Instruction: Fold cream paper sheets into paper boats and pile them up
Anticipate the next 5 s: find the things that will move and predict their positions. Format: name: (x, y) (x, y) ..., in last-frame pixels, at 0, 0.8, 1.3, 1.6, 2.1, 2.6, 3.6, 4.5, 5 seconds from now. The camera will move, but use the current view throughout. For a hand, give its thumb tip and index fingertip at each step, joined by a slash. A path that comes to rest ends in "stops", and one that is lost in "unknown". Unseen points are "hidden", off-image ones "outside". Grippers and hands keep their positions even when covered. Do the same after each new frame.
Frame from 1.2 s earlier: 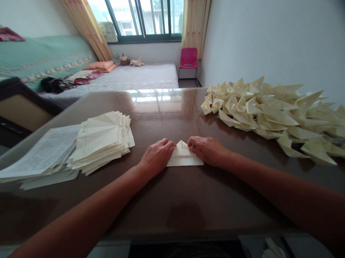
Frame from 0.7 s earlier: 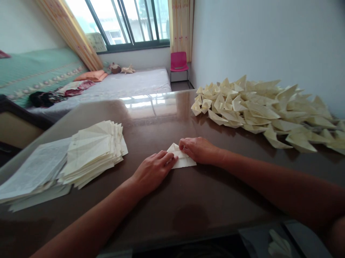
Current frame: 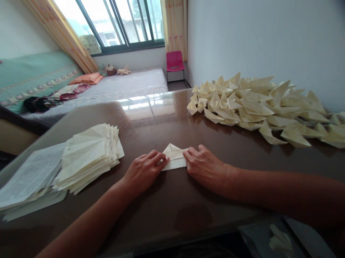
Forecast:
folded cream paper sheet: (175, 157) (173, 159) (173, 158) (173, 158) (173, 150) (175, 155) (170, 157) (176, 153) (176, 153)
left hand: (162, 166)/(169, 161) (156, 163)/(153, 168) (158, 163)/(155, 167) (159, 162)/(161, 162) (163, 159)/(163, 154) (165, 168)/(172, 163) (159, 168)/(160, 168) (177, 167)/(182, 156) (177, 167)/(181, 157)
right hand: (190, 166)/(190, 167) (179, 155)/(182, 150) (180, 152)/(180, 150) (181, 151)/(176, 147) (179, 154)/(167, 146) (182, 165)/(176, 165) (180, 151)/(177, 145) (184, 151)/(184, 145) (183, 149)/(179, 142)

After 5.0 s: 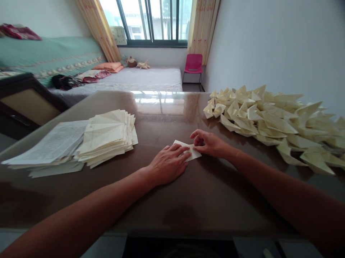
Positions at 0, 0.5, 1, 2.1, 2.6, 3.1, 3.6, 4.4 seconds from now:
folded cream paper sheet: (188, 150) (187, 152) (180, 154) (182, 152) stops
left hand: (188, 163)/(193, 155) (187, 163)/(193, 149) (174, 149)/(176, 149) (169, 159)/(164, 149) (166, 149)/(164, 149) (168, 154)/(167, 156) (173, 164)/(171, 157) (173, 165)/(175, 157)
right hand: (195, 148)/(192, 141) (196, 151)/(191, 150) (198, 156)/(194, 157) (198, 146)/(198, 147) (197, 146)/(198, 147) (196, 152)/(199, 153) (192, 163)/(197, 153) (199, 156)/(197, 155)

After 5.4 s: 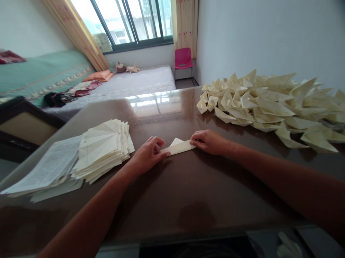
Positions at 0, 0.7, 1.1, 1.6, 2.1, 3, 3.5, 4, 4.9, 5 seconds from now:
left hand: (170, 153)/(164, 148) (167, 151)/(163, 158) (167, 149)/(163, 157) (169, 151)/(162, 157) (174, 157)/(187, 151) (173, 157)/(178, 155) (176, 152)/(178, 136) (178, 151)/(181, 135) (185, 153)/(187, 149) (185, 154)/(188, 150)
right hand: (191, 143)/(193, 145) (192, 144)/(195, 147) (191, 143)/(196, 145) (190, 143)/(197, 145) (191, 142)/(196, 143) (191, 148)/(193, 145) (192, 150)/(189, 146) (192, 148)/(191, 144) (192, 147)/(189, 147) (193, 151)/(189, 151)

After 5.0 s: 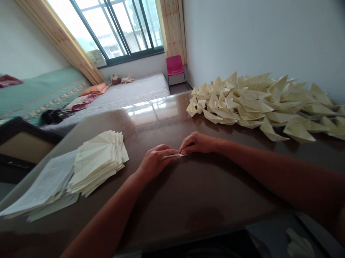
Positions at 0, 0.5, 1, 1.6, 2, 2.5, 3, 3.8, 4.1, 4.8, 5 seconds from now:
folded cream paper sheet: (174, 156) (174, 156) (174, 153) (174, 155) (169, 155) (171, 138) (170, 137) (170, 136) (171, 136) (169, 139) (169, 141)
left hand: (176, 158)/(179, 154) (178, 161)/(179, 152) (175, 153)/(176, 152) (176, 153)/(176, 154) (174, 152)/(173, 153) (163, 149)/(159, 144) (160, 143)/(160, 146) (157, 142)/(160, 142) (156, 139)/(161, 143) (163, 142)/(162, 152) (164, 143)/(163, 154)
right hand: (183, 155)/(180, 155) (184, 155)/(181, 155) (182, 154)/(179, 152) (181, 151)/(179, 150) (178, 153)/(178, 155) (184, 138)/(187, 142) (183, 138)/(186, 141) (181, 138)/(185, 141) (182, 138)/(186, 141) (180, 140)/(185, 144) (178, 141)/(189, 148)

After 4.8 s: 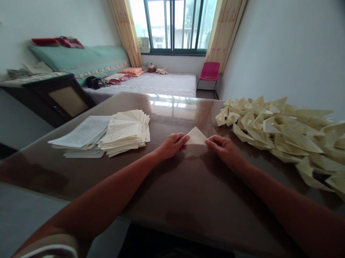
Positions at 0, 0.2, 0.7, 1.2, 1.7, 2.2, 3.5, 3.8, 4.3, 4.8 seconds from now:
folded cream paper sheet: (196, 137) (196, 139) (196, 141) (197, 153) (200, 153) (201, 150) (198, 157) stops
left hand: (190, 137)/(185, 146) (191, 138)/(185, 148) (191, 138)/(182, 149) (196, 143)/(187, 158) (197, 150)/(198, 151) (199, 151)/(195, 151) (191, 154)/(193, 151) (190, 156)/(191, 156) (193, 162)/(200, 160) (194, 161)/(199, 161)
right hand: (206, 141)/(208, 147) (205, 142)/(212, 152) (204, 144)/(213, 155) (198, 162)/(193, 142) (199, 157)/(193, 148) (201, 150)/(199, 144) (204, 154)/(199, 150) (208, 157)/(203, 157) (210, 159)/(203, 159) (201, 155)/(195, 150)

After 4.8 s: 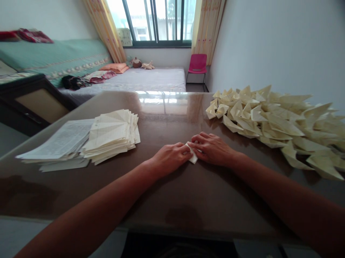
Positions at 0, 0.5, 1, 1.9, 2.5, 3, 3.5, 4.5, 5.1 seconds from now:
folded cream paper sheet: (192, 154) (193, 153) (191, 152) (191, 154) (191, 152) (191, 151) (190, 153) (190, 149) (190, 147)
left hand: (187, 159)/(192, 157) (190, 157)/(189, 159) (187, 151)/(188, 153) (188, 151)/(190, 149) (182, 154)/(185, 152) (179, 155)/(184, 152) (186, 149)/(183, 143) (186, 155)/(187, 155) (184, 145)/(186, 142)
right hand: (194, 152)/(188, 147) (199, 165)/(194, 154) (197, 150)/(195, 152) (193, 147)/(190, 144) (202, 158)/(196, 151) (199, 148)/(197, 148) (193, 150)/(194, 148) (197, 155)/(197, 155) (197, 145)/(194, 143)

